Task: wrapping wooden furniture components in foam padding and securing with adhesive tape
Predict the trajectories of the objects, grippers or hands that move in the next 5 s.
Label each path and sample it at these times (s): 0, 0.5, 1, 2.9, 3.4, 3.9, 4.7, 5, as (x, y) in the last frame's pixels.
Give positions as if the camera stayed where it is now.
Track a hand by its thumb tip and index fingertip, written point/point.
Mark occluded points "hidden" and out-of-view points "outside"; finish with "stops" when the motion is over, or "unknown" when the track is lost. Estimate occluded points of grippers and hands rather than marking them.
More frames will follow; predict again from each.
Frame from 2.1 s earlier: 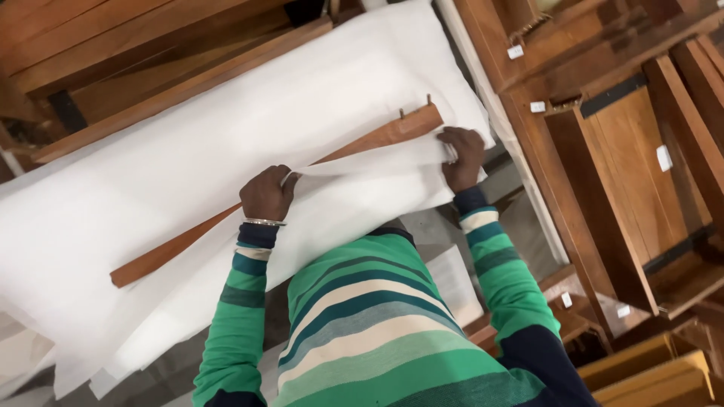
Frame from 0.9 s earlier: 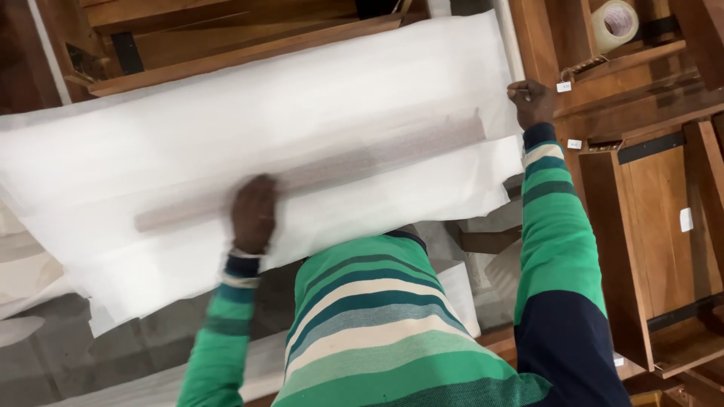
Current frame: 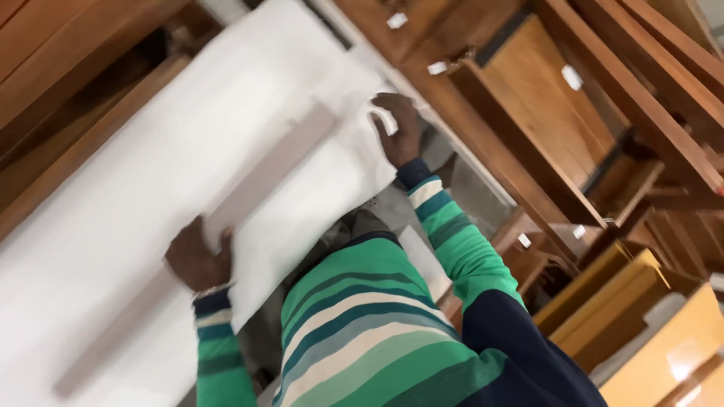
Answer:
tapered wooden leg with dowels: (628, 102) (627, 114) (659, 118) (45, 198) (75, 322) (91, 308) (89, 264) (106, 254)
white foam sheet: (187, 232) (178, 211) stops
left hand: (231, 225)/(199, 218) (200, 257)/(168, 242) (204, 246)/(168, 235) (239, 228)/(202, 221) (236, 227)/(198, 219) (241, 223)/(203, 212) (226, 217)/(188, 211) (228, 216)/(190, 210)
right hand: (371, 115)/(374, 102) (650, 134)/(626, 133) (685, 135)/(672, 131) (70, 90)/(6, 52) (127, 266)/(124, 234) (167, 240)/(144, 216) (210, 187)/(195, 168) (220, 171)/(198, 146)

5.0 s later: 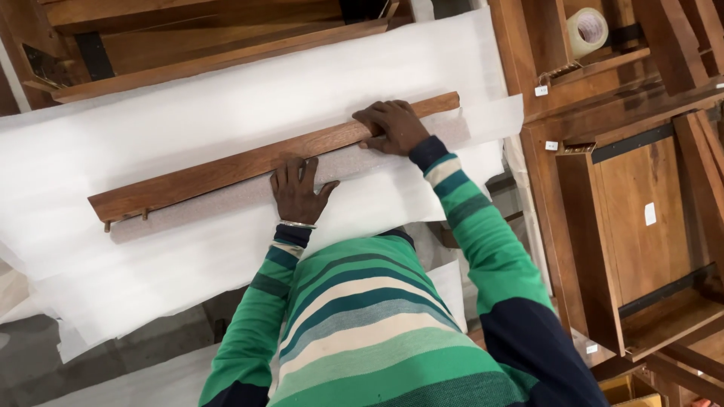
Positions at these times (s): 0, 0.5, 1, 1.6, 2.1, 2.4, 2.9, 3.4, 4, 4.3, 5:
tapered wooden leg with dowels: (288, 183) (288, 183) (313, 184) (297, 185) stops
tapered wooden leg with dowels: (277, 157) (281, 158) (301, 157) (289, 161) stops
white foam sheet: (269, 141) (269, 141) (260, 155) (190, 165) (190, 165) (190, 165) (198, 146) (189, 138) (254, 169) (277, 164) (349, 151)
left hand: (336, 184)/(313, 161) (311, 182)/(287, 165) (134, 205)/(104, 212) (129, 201)/(108, 208) (171, 160)/(145, 155) (190, 157)/(167, 151) (193, 161)/(172, 156) (197, 147)/(153, 124) (173, 229)/(172, 217) (205, 219)/(194, 207) (338, 181)/(369, 167)
right hand: (360, 144)/(358, 114) (372, 139)/(373, 111) (461, 116)/(466, 112) (446, 103)/(462, 84) (411, 75)/(421, 43) (406, 73)/(408, 51) (393, 67)/(390, 50) (429, 90)/(430, 88) (473, 153)/(469, 147) (475, 154)/(472, 152) (592, 87)/(606, 72)

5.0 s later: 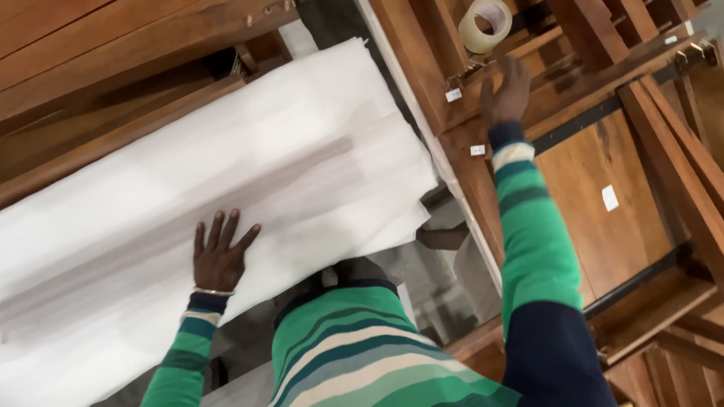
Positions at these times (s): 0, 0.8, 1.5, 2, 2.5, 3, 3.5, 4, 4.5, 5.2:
tapered wooden leg with dowels: (187, 258) (187, 258) (220, 239) (215, 237) (215, 237) (215, 237) (215, 237) (226, 237) (224, 225) (211, 255)
tapered wooden leg with dowels: (175, 234) (175, 234) (213, 216) (211, 216) (211, 216) (211, 216) (211, 216) (221, 217) (219, 204) (209, 227)
white foam sheet: (187, 243) (187, 243) (183, 245) (197, 236) (197, 236) (197, 236) (197, 236) (207, 236) (206, 223) (200, 246)
roll of clear tape: (485, 25) (417, 45) (237, 230) (242, 229) (241, 230) (244, 223) (250, 267) (286, 277) (264, 273) (235, 189)
left hand: (231, 245)/(258, 224) (241, 234)/(265, 210) (221, 262)/(223, 247) (233, 203)/(238, 199) (234, 199)/(229, 200) (239, 187)/(230, 188) (232, 191)/(231, 180) (253, 258)/(241, 191) (235, 244)/(225, 176) (226, 264)/(218, 202)
right hand: (488, 78)/(496, 58) (408, 92)/(415, 74) (253, 235)/(252, 223) (240, 235)/(242, 221) (238, 234)/(241, 222) (234, 235)/(243, 212) (243, 260)/(255, 237) (263, 258)/(276, 254) (257, 270)/(263, 253) (258, 282)/(263, 270)

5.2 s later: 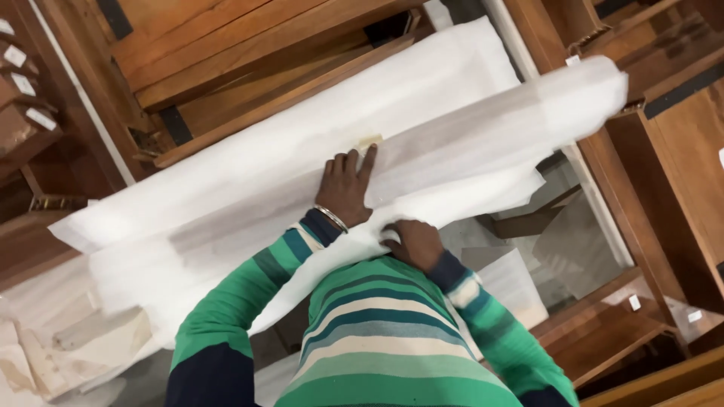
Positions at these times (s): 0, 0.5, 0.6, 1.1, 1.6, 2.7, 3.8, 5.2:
white foam sheet: (351, 187) (350, 189) (352, 189) (342, 180) (347, 182) (354, 178) (354, 178) (332, 210)
roll of clear tape: (370, 144) (383, 148) (380, 128) (389, 162) (405, 238) (403, 254) hidden (462, 306)
left hand: (365, 209)/(370, 146) (367, 205)/(391, 160) (375, 207)/(389, 156) (377, 193)/(364, 154) (377, 203)/(367, 163) (403, 222)/(397, 209) (410, 220)/(410, 189) (246, 251)/(248, 271)
right hand: (383, 234)/(386, 223) (363, 137)/(374, 133) (366, 109)/(366, 109) (380, 126)/(383, 136) (393, 209)/(396, 216) (402, 224)/(396, 224) unknown

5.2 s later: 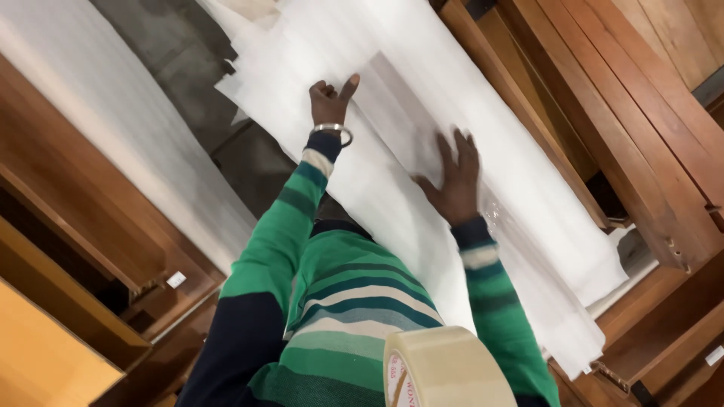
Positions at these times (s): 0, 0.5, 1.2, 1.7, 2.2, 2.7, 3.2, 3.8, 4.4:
tapered wooden leg with dowels: (452, 209) (452, 209) (456, 199) (443, 187) (443, 187) (443, 187) (443, 187) (434, 184) (431, 185)
tapered wooden leg with dowels: (471, 194) (471, 194) (475, 187) (459, 174) (459, 174) (459, 174) (459, 174) (451, 170) (450, 169)
white foam sheet: (447, 187) (443, 157) (448, 169) (438, 156) (419, 148) (409, 132) (409, 132) (447, 169) (450, 191)
roll of clear tape: (443, 375) (443, 375) (443, 375) (431, 275) (389, 85) (391, 86) (377, 70) (404, 90) (529, 286)
left hand: (360, 84)/(331, 86) (359, 62)/(346, 74) (361, 100)/(387, 77) (380, 115)/(384, 79) (375, 137)/(380, 104) (346, 84)/(341, 60) (344, 52)/(346, 24) (367, 80)/(370, 42) (381, 100)/(388, 54)
right hand: (415, 179)/(441, 135) (356, 110)/(357, 73) (414, 138)/(442, 116) (438, 183)/(450, 166) (354, 47)/(368, 63) (356, 56)/(378, 58) (354, 48)/(364, 47) (388, 101)/(401, 65) (514, 283)/(524, 284)

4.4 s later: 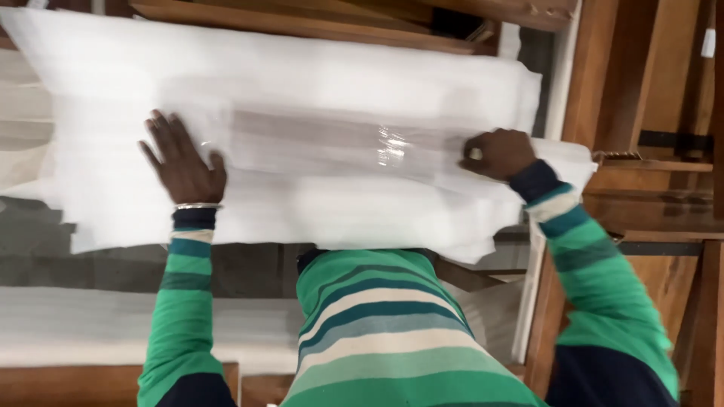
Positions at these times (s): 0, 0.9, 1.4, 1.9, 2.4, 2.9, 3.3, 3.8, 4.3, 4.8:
white foam sheet: (356, 145) (356, 145) (381, 144) (368, 148) (363, 151) (363, 150) (354, 149) (358, 149) (359, 150) (356, 139)
roll of clear tape: (480, 153) (509, 183) (509, 183) (509, 183) (509, 183) (509, 183) (509, 183) (509, 183) (509, 183) (516, 169)
left hand: (221, 151)/(183, 116) (462, 191)/(472, 147) (554, 184)/(554, 152) (530, 192)/(537, 162) (522, 212)/(549, 188) (526, 209)/(541, 192) (528, 210)/(539, 194) (526, 198)/(539, 181) (555, 220)/(553, 180) (547, 191)/(544, 179)
right hand: (462, 165)/(472, 157) (539, 190)/(561, 172) (533, 211)/(533, 219) (523, 203)/(521, 206) (524, 208)/(525, 200) (544, 192)/(530, 181) (538, 176)/(531, 168) (549, 189)/(554, 175) (523, 194)/(542, 160) (530, 173)/(510, 148)

